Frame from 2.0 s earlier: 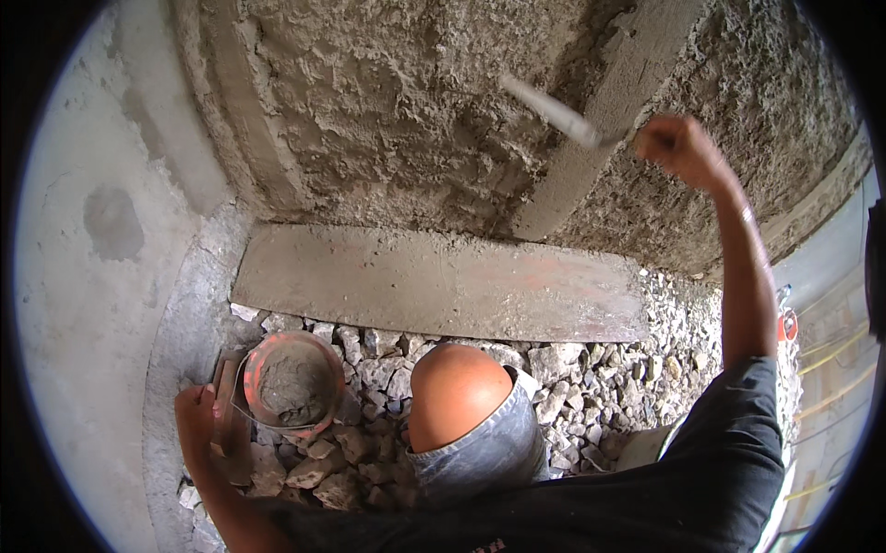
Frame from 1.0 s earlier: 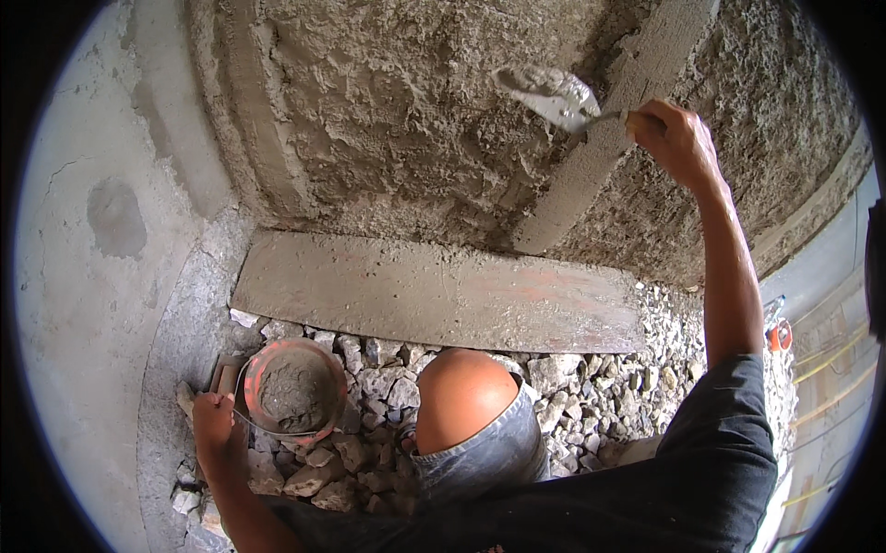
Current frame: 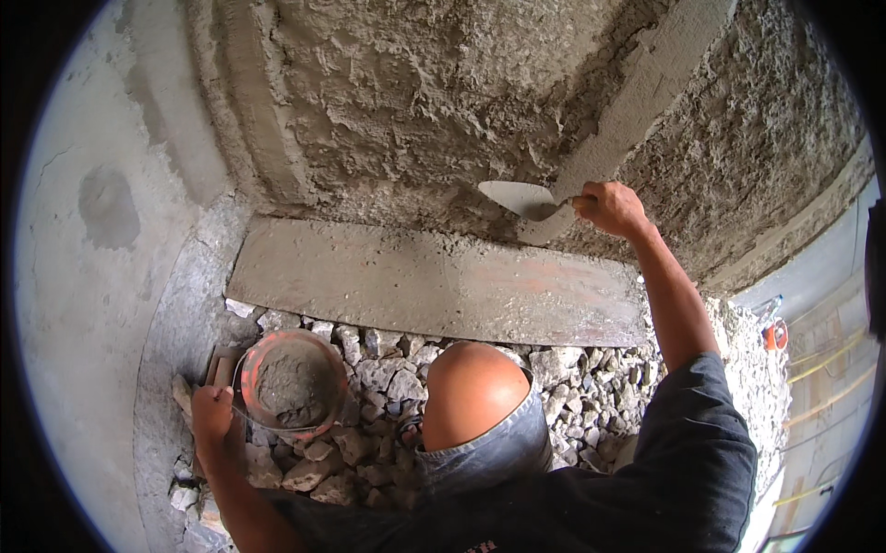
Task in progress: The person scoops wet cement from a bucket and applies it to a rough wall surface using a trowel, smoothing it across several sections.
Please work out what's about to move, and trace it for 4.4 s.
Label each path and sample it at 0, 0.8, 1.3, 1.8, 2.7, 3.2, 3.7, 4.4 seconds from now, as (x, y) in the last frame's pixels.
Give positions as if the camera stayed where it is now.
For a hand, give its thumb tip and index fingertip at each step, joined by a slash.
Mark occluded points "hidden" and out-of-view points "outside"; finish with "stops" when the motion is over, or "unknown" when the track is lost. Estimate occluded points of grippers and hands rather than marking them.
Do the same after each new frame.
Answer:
steel trowel with wooden handle: (534, 203) (553, 108) (499, 141) (442, 168) (392, 289) (301, 373) (302, 362) (323, 380)
left hand: (226, 390)/(227, 406) (225, 386)/(226, 401) (216, 389)/(219, 407) (216, 386)/(217, 402) (235, 382)/(227, 382) (246, 385)/(242, 403) (250, 391)/(247, 397) (239, 368)/(248, 382)
right hand: (582, 206)/(588, 201) (617, 132)/(618, 127) (551, 150)/(561, 151) (558, 171)/(554, 153) (466, 278)/(466, 269) (339, 338)/(327, 335) (340, 338)/(336, 332) (347, 374)/(357, 364)

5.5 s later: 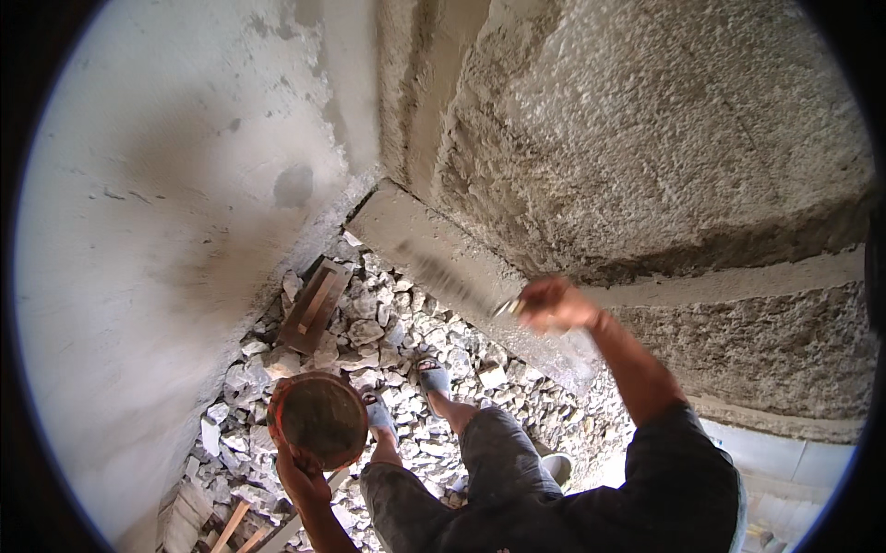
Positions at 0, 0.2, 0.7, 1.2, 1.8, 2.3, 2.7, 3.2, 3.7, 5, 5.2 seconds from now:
steel trowel with wooden handle: (464, 290) (658, 168) (372, 416) (335, 419) (353, 494) (328, 481) (385, 498) (703, 179) (438, 453) (414, 487) (462, 488)
orange mortar bucket with wire handle: (320, 422) (323, 459) (333, 473) (292, 492) (271, 506) (250, 511) (286, 531) (385, 543) (417, 530) (375, 531) (390, 519)
left hand: (274, 441)/(289, 443) (273, 473)/(289, 483) (282, 480)/(298, 468) (277, 487)/(297, 513) (257, 501)/(277, 521) (228, 510)/(253, 531) (205, 521)/(243, 542) outside (364, 527)/(385, 522) (296, 515)/(325, 525) (282, 520)/(321, 545)
right hand: (524, 313)/(521, 309) (670, 195)/(671, 203) (456, 416)/(465, 408) (399, 443)/(399, 435) (373, 513)/(382, 500) (373, 511)/(392, 498) (479, 511)/(479, 487) (751, 238)/(749, 252) (505, 463)/(499, 454) (476, 501)/(484, 485) (539, 494)/(541, 476)

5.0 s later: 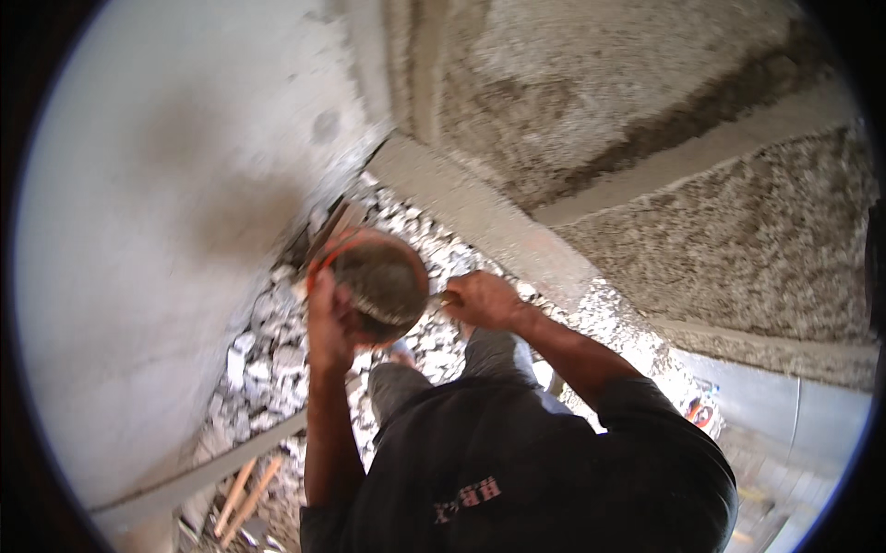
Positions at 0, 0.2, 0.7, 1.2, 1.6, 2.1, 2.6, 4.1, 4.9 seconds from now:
steel trowel with wooden handle: (404, 294) (437, 294) (622, 145) (429, 303) (426, 339) (399, 365) (435, 318) (557, 210) (641, 134)
orange mortar bucket with wire handle: (370, 288) (377, 289) (406, 317) (405, 318) (365, 353) (352, 373) (386, 327) (387, 353) (433, 355)
left hand: (318, 271)/(336, 287) (305, 292)/(328, 316) (338, 315)/(361, 331) (382, 300)/(391, 301) (389, 318)/(389, 342) (341, 346)/(352, 378) (314, 335)/(340, 354) (350, 350)/(357, 348) (363, 381)/(390, 396)
right hand: (450, 309)/(458, 301) (500, 308)/(502, 297) (682, 185)/(685, 196) (462, 327)/(462, 315) (444, 342)/(447, 336) (426, 382)/(427, 364) (502, 333)/(511, 321) (589, 236)/(595, 236) (672, 166)/(676, 168)

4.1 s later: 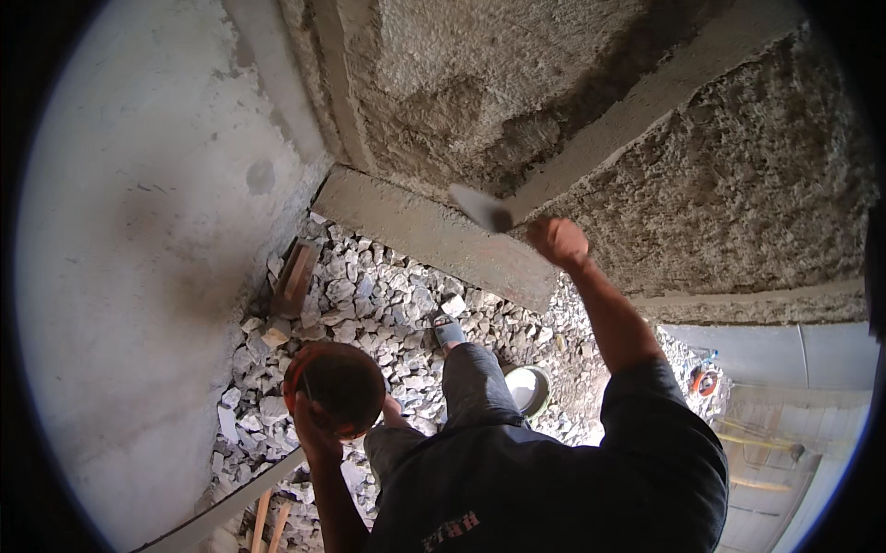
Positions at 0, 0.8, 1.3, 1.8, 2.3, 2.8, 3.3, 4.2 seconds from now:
steel trowel with wooden handle: (490, 213) (555, 114) (414, 256) (615, 81) (404, 386) (459, 377) (422, 365) (423, 324)
orange mortar bucket with wire handle: (335, 391) (380, 387) (367, 418) (348, 442) (362, 403) (383, 401) (411, 348) (424, 313)
left hand: (298, 393)/(306, 390) (314, 421)/(342, 433) (314, 441)/(334, 445) (293, 478)/(322, 485) (328, 411)/(335, 405) (362, 398)/(358, 387) (395, 349)/(397, 356) (421, 317)/(418, 325)
right hand: (528, 234)/(536, 231) (601, 138)/(608, 140) (515, 255)/(514, 241) (662, 118)/(659, 124) (448, 393)/(453, 386) (503, 394)/(508, 388) (500, 378)/(493, 373) (535, 386)/(528, 385)

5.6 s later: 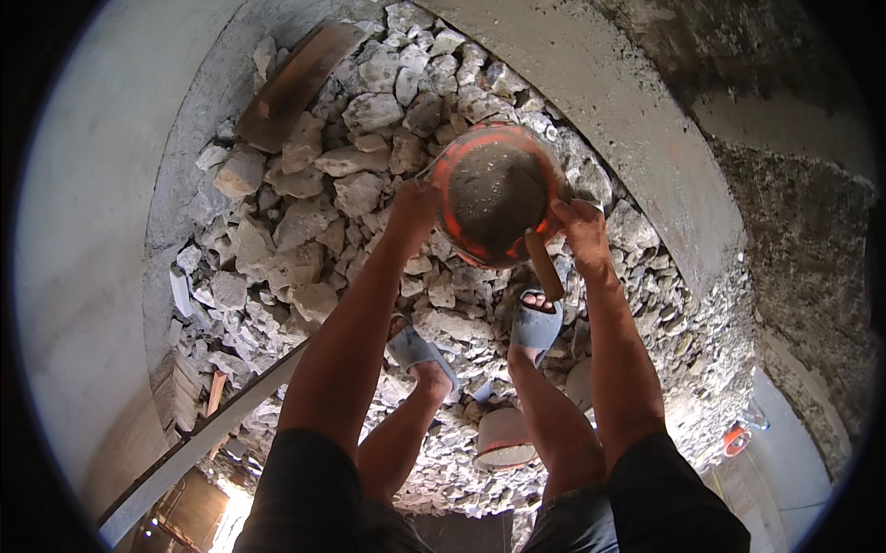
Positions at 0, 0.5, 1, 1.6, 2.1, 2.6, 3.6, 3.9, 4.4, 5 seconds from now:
steel trowel with wooden handle: (527, 232) (486, 164) (472, 96) (480, 134) (486, 104) (488, 98) hidden hidden hidden hidden
orange mortar bucket with wire handle: (496, 194) (452, 148) (449, 149) (405, 214) stops
cement-coated bucket full of wet mortar: (505, 441) (505, 441) (505, 441) (505, 441) (505, 441) (502, 444) (463, 470) (421, 486) (400, 468) (400, 472)
left hand: (441, 193)/(441, 197) (414, 160)/(402, 169) (399, 163)/(386, 172) (374, 220)/(361, 200) (385, 502)/(379, 501) (483, 456)/(497, 457) (454, 510)/(466, 508) (429, 526)/(439, 522) (416, 495)/(423, 482) (607, 400)/(605, 394)
right hand: (558, 204)/(554, 215) (492, 170)/(501, 166) (525, 113)/(524, 108) (496, 119)/(513, 106) (520, 95)/(523, 88) (504, 90)/(498, 79) (482, 59)/(489, 49) (488, 69)/(490, 57) (487, 70)/(499, 71) (470, 51)/(486, 53)

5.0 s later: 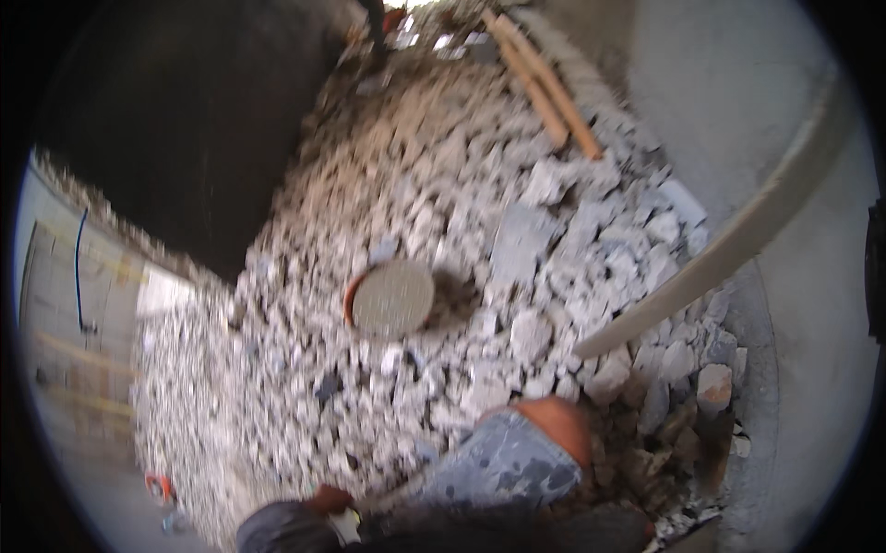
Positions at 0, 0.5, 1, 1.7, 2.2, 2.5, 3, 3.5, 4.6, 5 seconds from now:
steel trowel with wooden handle: hidden hidden hidden hidden hidden hidden outside (644, 550) outside (642, 539)
green water bucket: (346, 525) (344, 533) (297, 503) (301, 355) (324, 342) (324, 342) (324, 342) (324, 342) hidden hidden
left hand: (339, 512)/(344, 508) (307, 534)/(293, 529) (242, 478)/(236, 487) (219, 316)/(218, 329) (236, 333)/(231, 335) (266, 337)/(254, 331) (320, 342)/(317, 343) (323, 285)/(328, 289) (649, 514)/(650, 503) (635, 524)/(638, 513)
right hand: (642, 551)/(632, 552) (660, 518)/(663, 517) (642, 525)/(652, 518) outside outside outside outside outside outside outside

